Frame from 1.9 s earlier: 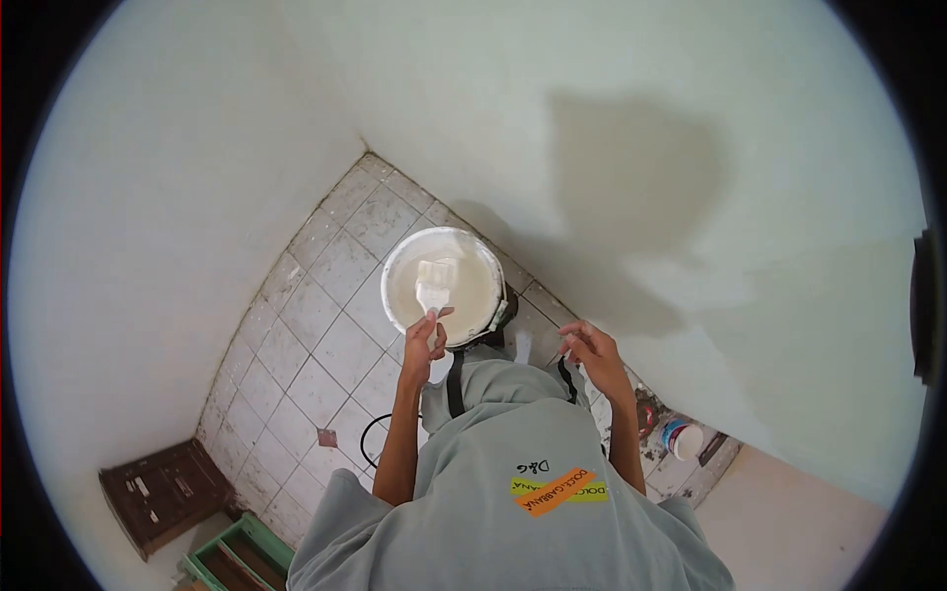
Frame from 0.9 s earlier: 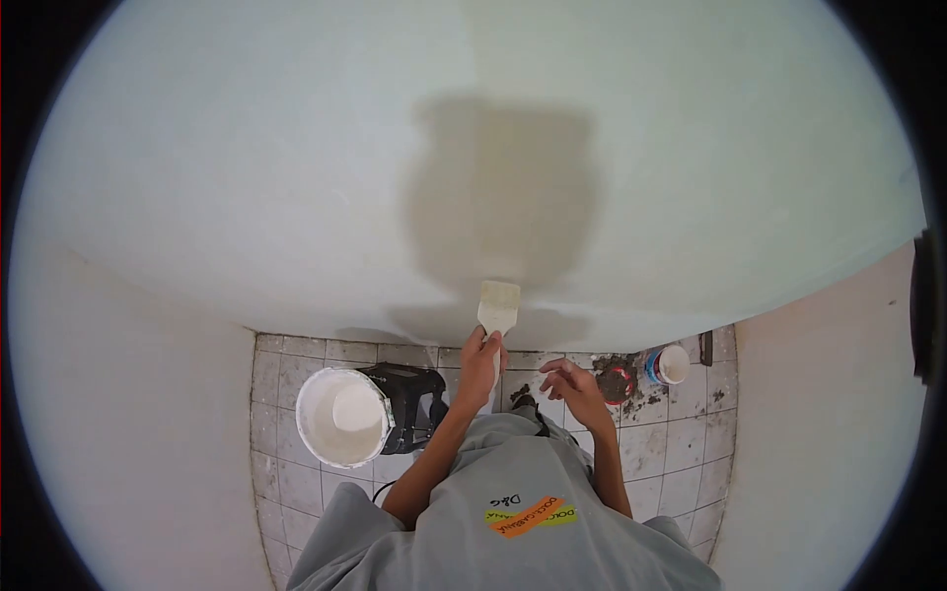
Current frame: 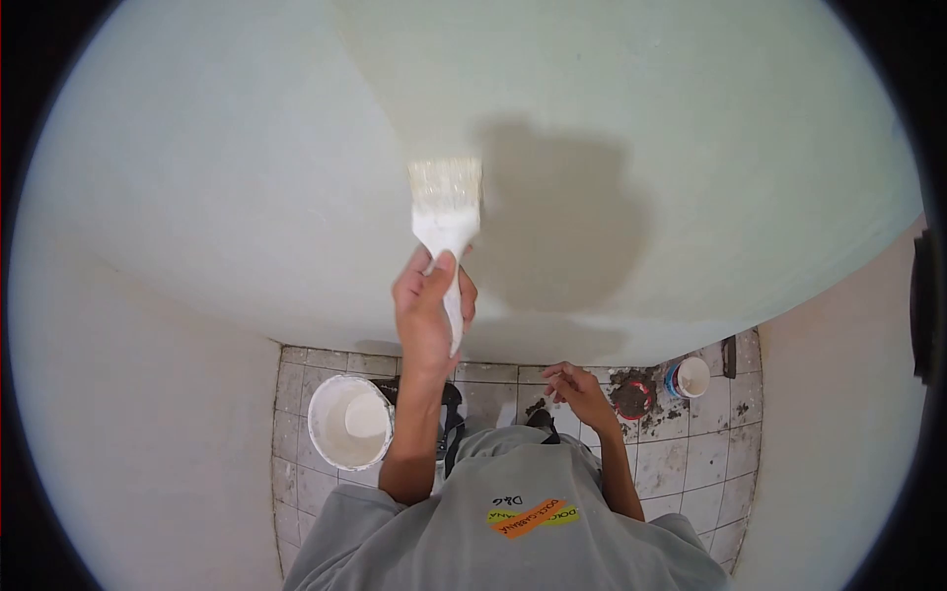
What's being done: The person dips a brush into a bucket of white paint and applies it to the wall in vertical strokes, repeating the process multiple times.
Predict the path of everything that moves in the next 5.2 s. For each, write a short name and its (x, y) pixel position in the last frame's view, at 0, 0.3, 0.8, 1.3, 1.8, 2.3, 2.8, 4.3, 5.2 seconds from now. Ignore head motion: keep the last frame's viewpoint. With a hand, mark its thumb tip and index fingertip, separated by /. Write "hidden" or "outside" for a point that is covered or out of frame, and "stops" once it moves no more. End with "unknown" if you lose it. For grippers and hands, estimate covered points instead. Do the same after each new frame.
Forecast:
white paintbrush: (445, 236) (471, 325) (440, 237) (471, 306) (471, 281) (468, 269) (488, 331) (484, 344) (493, 332)
left hand: (446, 253)/(467, 245) (472, 329)/(483, 333) (440, 258)/(466, 254) (469, 313)/(482, 317) (472, 297)/(487, 296) (468, 287)/(489, 280) (489, 334)/(498, 337) (484, 348)/(491, 351) (493, 339)/(502, 342)

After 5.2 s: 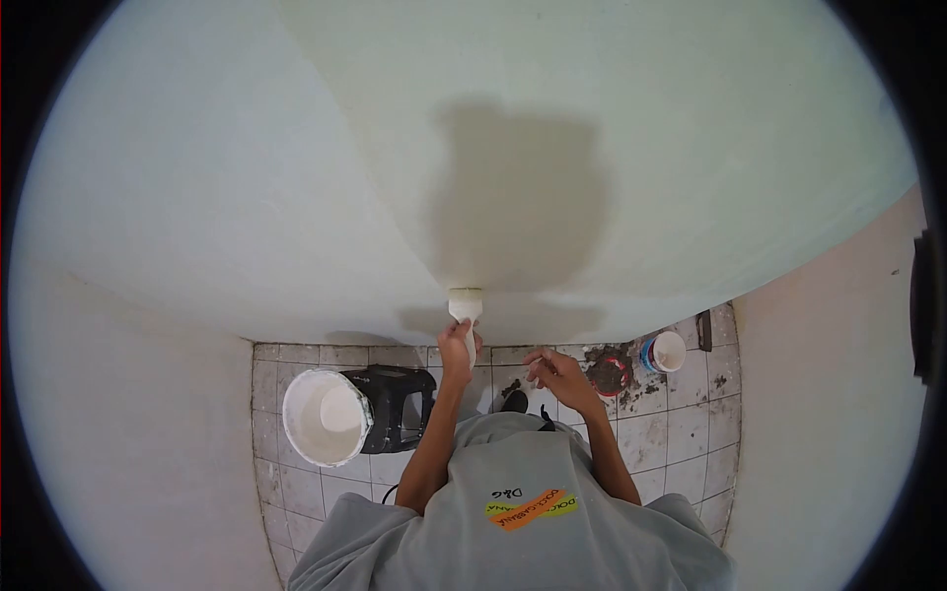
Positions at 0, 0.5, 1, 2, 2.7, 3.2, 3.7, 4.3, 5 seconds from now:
white paintbrush: (465, 313) (458, 310) (424, 268) (392, 217) (410, 254) (420, 294) (461, 338) (455, 318) (385, 164)
left hand: (465, 320)/(475, 324) (459, 322)/(467, 322) (426, 289)/(445, 282) (385, 240)/(421, 237) (405, 250)/(428, 257) (417, 311)/(443, 308) (453, 357)/(447, 344) (452, 319)/(459, 306) (387, 199)/(398, 178)
right hand: (537, 365)/(529, 363) (538, 369)/(531, 367) (540, 368)/(532, 366) (531, 368)/(524, 367) (536, 373)/(529, 371) (519, 370)/(517, 353) (491, 371)/(475, 362) (487, 360)/(481, 349) (494, 358)/(484, 351)

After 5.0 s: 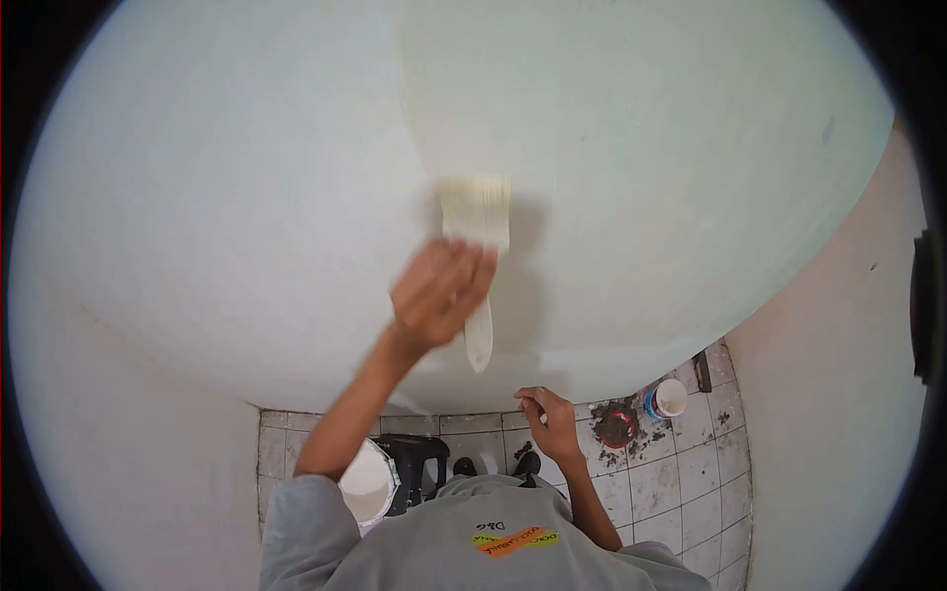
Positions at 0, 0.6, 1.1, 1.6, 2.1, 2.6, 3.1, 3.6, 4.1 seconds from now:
white paintbrush: (476, 251) (491, 303) (494, 331) (484, 303) (499, 330) (501, 337) (469, 260) (466, 310) (483, 70)
left hand: (476, 276)/(488, 262) (488, 306)/(496, 287) (493, 342)/(503, 334) (490, 302)/(492, 291) (500, 340)/(506, 335) (500, 339)/(503, 330) (475, 281)/(479, 269) (465, 315)/(473, 298) (481, 103)/(508, 81)

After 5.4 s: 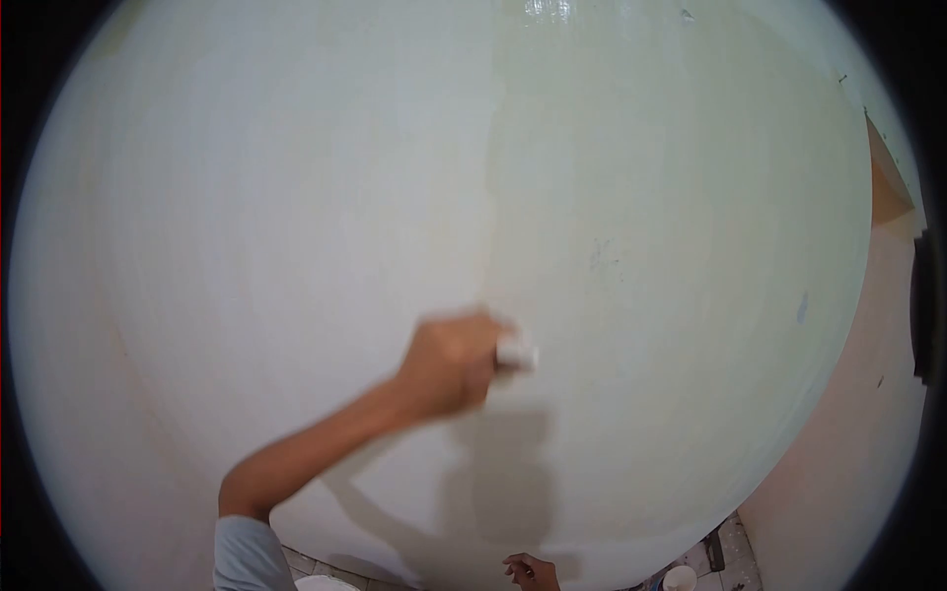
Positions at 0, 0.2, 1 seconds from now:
white paintbrush: (512, 353) (504, 29) outside
left hand: (487, 354)/(497, 350) (526, 26)/(522, 22) (542, 19)/(522, 15)
right hand: (509, 568)/(501, 562) (524, 560)/(514, 557) (525, 589)/(517, 581)

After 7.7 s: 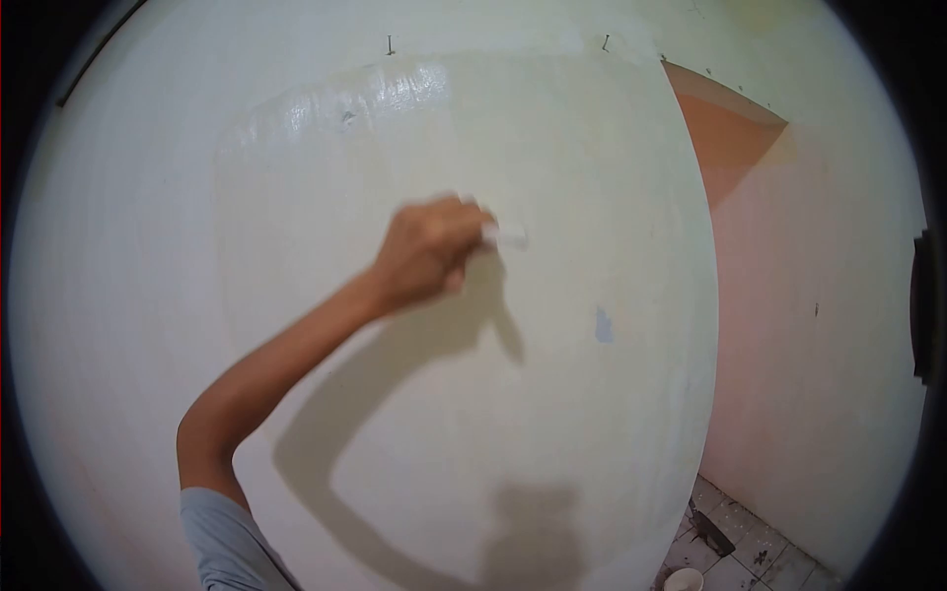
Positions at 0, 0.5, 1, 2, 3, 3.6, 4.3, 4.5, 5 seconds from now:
white paintbrush: hidden (503, 80) (332, 370) outside outside outside outside stops

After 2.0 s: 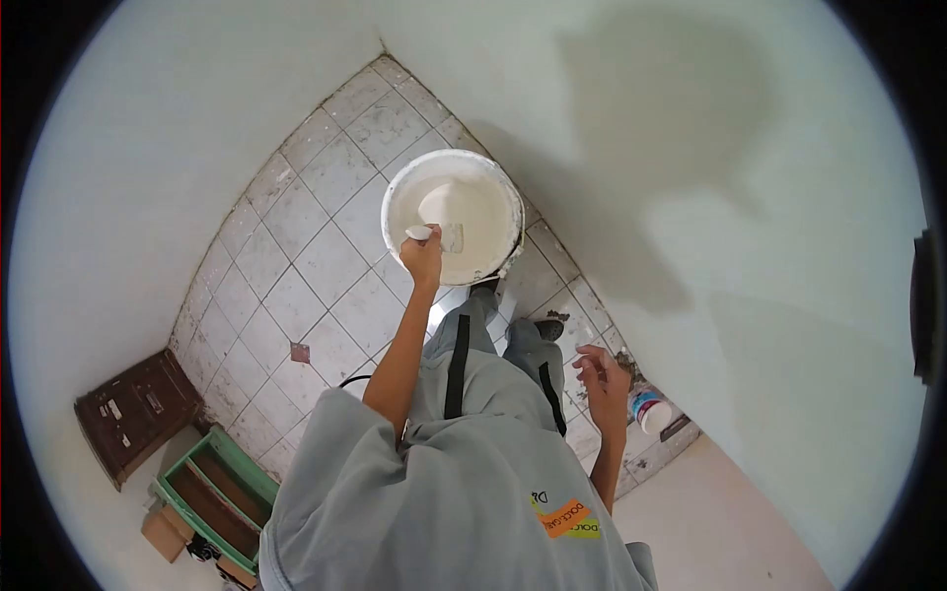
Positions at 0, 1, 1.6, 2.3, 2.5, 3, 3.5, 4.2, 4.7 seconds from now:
white paintbrush: (438, 236) (459, 232) (444, 228) (420, 259) stops
left hand: (454, 238)/(451, 237) (462, 231)/(460, 228) (444, 224)/(445, 224) (397, 265)/(404, 262) (397, 266)/(404, 264) (397, 268)/(404, 267) (398, 267)/(406, 267) (405, 278)/(404, 278) (415, 275)/(410, 274)
right hand: (616, 378)/(609, 367) (586, 373)/(582, 365) (594, 353)/(591, 344) (573, 316)/(569, 307) (572, 312)/(567, 302) (565, 316)/(560, 307) (562, 310)/(557, 303) stops

